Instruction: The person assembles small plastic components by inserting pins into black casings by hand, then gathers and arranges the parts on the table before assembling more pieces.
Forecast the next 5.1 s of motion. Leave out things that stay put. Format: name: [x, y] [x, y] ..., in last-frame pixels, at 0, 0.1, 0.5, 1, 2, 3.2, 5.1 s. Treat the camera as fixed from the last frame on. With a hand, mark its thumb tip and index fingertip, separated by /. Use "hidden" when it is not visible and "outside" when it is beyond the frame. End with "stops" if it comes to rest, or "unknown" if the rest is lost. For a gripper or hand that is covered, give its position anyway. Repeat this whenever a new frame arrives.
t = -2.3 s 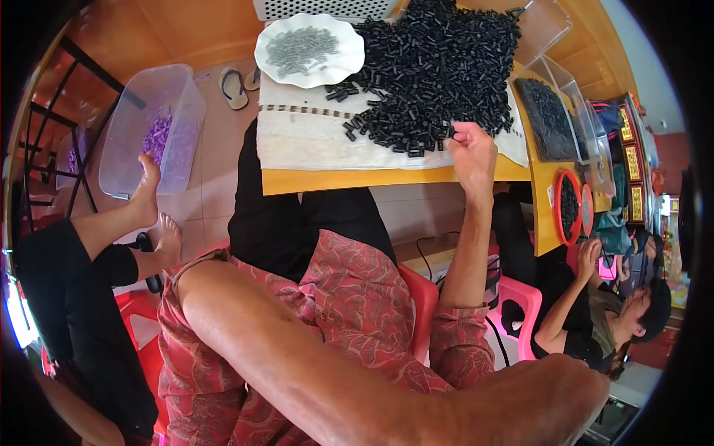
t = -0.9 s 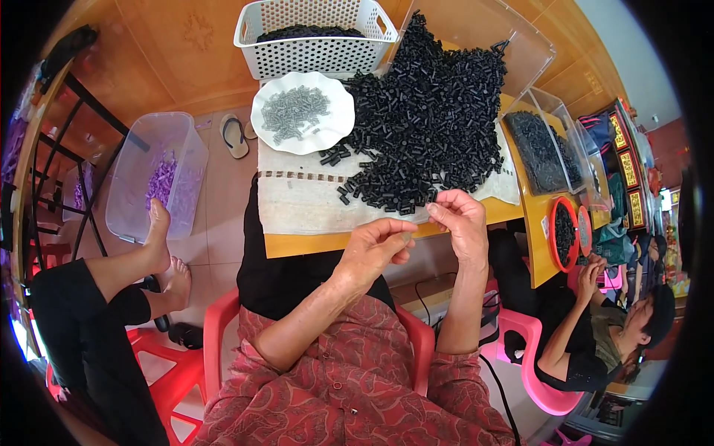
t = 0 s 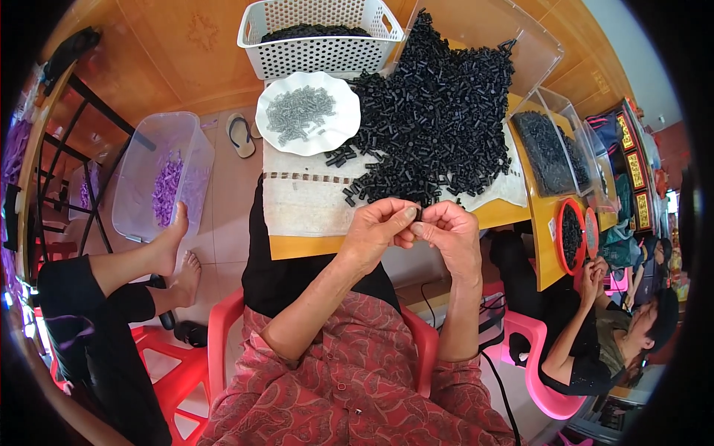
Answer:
small black plastic casing: [418, 214] [416, 215] [414, 216] [414, 216] [403, 225] [402, 225] [364, 222]
small black plastic casing: hidden hidden hidden hidden hidden [429, 212] [374, 219]
left hand: [408, 206]/[414, 211] [407, 207]/[413, 213] [404, 207]/[410, 215] [403, 208]/[411, 215] [395, 216]/[404, 208] [396, 236]/[396, 214] [369, 232]/[368, 209]
right hand: [416, 224]/[423, 219] [415, 225]/[422, 219] [418, 227]/[422, 218] [420, 227]/[423, 217] [473, 208]/[477, 204] [431, 218]/[432, 213] [382, 221]/[379, 219]

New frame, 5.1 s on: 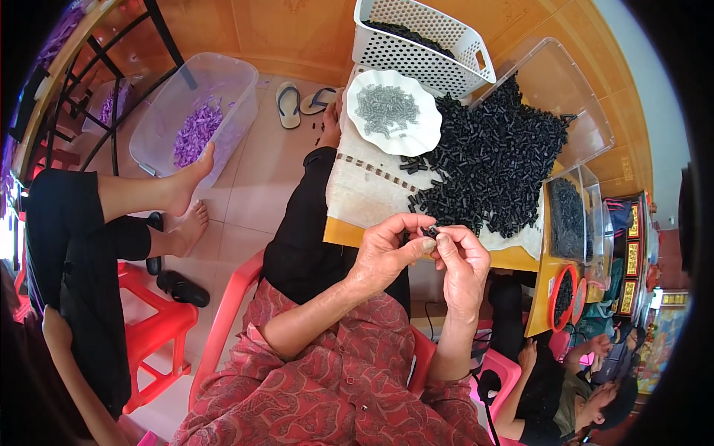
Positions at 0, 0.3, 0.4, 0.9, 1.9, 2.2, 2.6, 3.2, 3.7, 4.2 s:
small black plastic casing: [427, 232] [427, 231] [425, 232] [424, 234] [419, 230] [406, 223] [299, 148] [312, 147] [318, 146] hidden
small black plastic casing: [435, 232] [435, 233] [433, 233] [433, 234] [443, 231] [444, 231] [430, 232] [420, 238] [422, 229] [426, 234]
left hand: [429, 242]/[433, 221] [428, 241]/[433, 221] [425, 240]/[432, 221] [425, 245]/[435, 224] [421, 239]/[431, 218] [396, 213]/[408, 204] [294, 132]/[299, 129] [300, 161]/[301, 162] [317, 141]/[319, 144] [307, 154]/[312, 157]
right hand: [442, 236]/[438, 233] [441, 236]/[437, 235] [439, 235]/[435, 235] [444, 233]/[437, 232] [458, 226]/[443, 233] [457, 227]/[445, 228] [443, 229]/[436, 229] [429, 235]/[427, 234] [427, 240]/[431, 206] [435, 232]/[431, 232]

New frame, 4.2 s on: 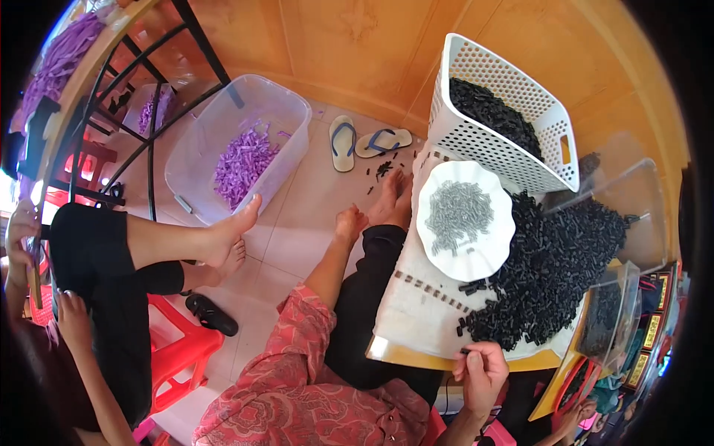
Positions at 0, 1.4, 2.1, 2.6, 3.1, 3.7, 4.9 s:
small black plastic casing: [464, 351] [446, 371] [444, 373] [446, 364] [446, 359] [431, 340] [425, 326]
left hand: [354, 204]/[359, 206] [432, 372]/[448, 363] [434, 367]/[447, 366] [439, 368]/[446, 355] [436, 362]/[443, 352] [426, 346]/[437, 332] [413, 326]/[423, 313]
right hand: [473, 352]/[469, 349] [447, 378]/[466, 360] [449, 383]/[463, 371] [452, 375]/[461, 362] [451, 365]/[461, 354] [478, 273]/[479, 268] [456, 340]/[460, 334]

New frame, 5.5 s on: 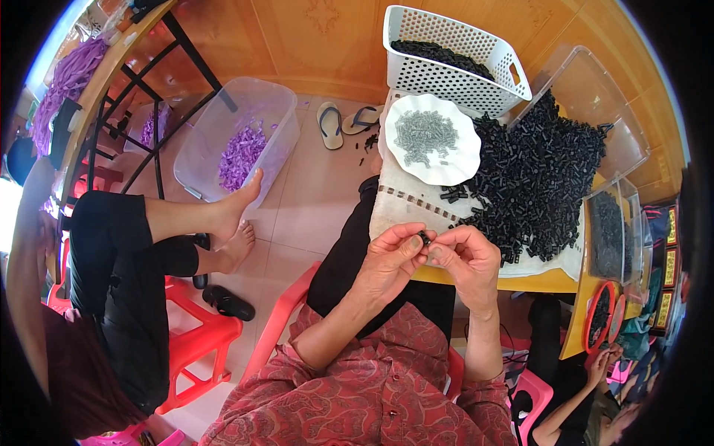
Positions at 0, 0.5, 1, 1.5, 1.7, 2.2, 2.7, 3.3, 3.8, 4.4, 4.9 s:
small black plastic casing: [425, 237] [425, 243] [410, 252] [418, 252] [421, 251] [424, 250] [426, 253] [428, 255] [427, 253] [366, 221] [388, 235]
small black plastic plunger: hidden hidden hidden hidden hidden [473, 248] [472, 248] [474, 248] [457, 250] [397, 254] [414, 260]
left hand: [412, 240]/[419, 225] [413, 248]/[419, 233] [400, 252]/[409, 241] [409, 252]/[417, 240] [413, 254]/[420, 240] [415, 255]/[423, 238] [415, 255]/[425, 241] [418, 259]/[426, 241] [417, 256]/[425, 240] [358, 229]/[362, 210] [376, 239]/[383, 222]
right hand: [436, 247]/[439, 242] [431, 252]/[437, 248] [416, 263]/[425, 259] [455, 270]/[459, 269] [471, 261]/[475, 257] [476, 254]/[479, 251] [476, 255]/[479, 253] [478, 251]/[479, 250] [462, 252]/[463, 250] [439, 257]/[440, 253] [405, 261]/[404, 252]

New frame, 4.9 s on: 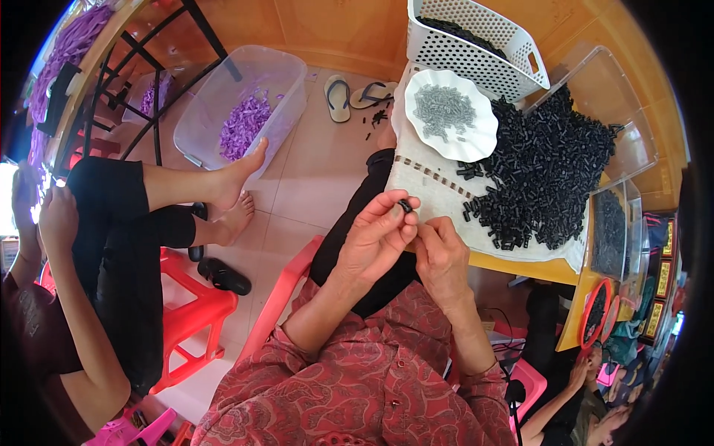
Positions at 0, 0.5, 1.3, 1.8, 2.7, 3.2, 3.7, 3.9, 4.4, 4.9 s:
small black plastic casing: [405, 206] [426, 228] [447, 255] [447, 259] [449, 264] [450, 270] [450, 271] [450, 272] [447, 272] [444, 267]
small black plastic plunger: [429, 234] [449, 241] [455, 272] [461, 271] [455, 279] [453, 278] stops
left hand: [392, 210]/[401, 192] [414, 230]/[425, 214] [433, 259]/[447, 240] [436, 259]/[451, 242] [436, 265]/[450, 248] [438, 268]/[453, 253] [438, 270]/[452, 256] [438, 271]/[451, 256] [435, 269]/[448, 258] [432, 266]/[446, 252]
right hand: [418, 236]/[418, 226] [450, 246]/[452, 234] [464, 271]/[468, 251] [457, 282]/[467, 272] [451, 286]/[461, 282] [447, 287]/[459, 286] [447, 287]/[457, 286] stops

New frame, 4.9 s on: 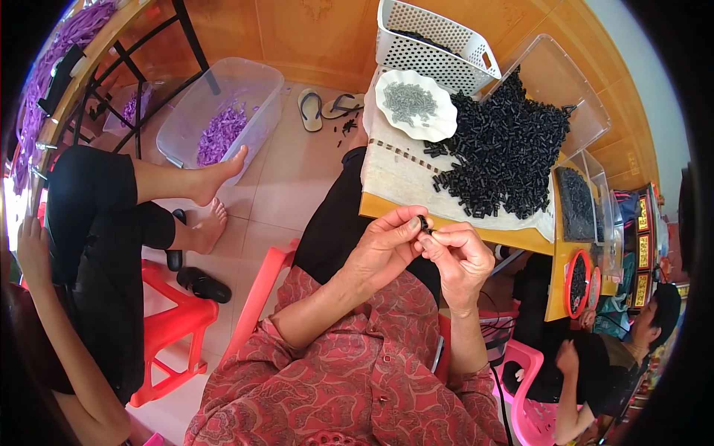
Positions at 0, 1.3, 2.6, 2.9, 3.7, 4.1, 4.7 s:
left hand: [412, 224]/[422, 210] [414, 230]/[425, 217] [418, 230]/[431, 208] [416, 230]/[431, 211] [420, 251]/[432, 214] [416, 229]/[431, 208] [416, 224]/[429, 209]
right hand: [428, 240]/[435, 240] [423, 242]/[436, 240] [417, 247]/[433, 231] [419, 246]/[436, 233] [422, 244]/[439, 231] [419, 242]/[433, 221] [422, 243]/[433, 222]

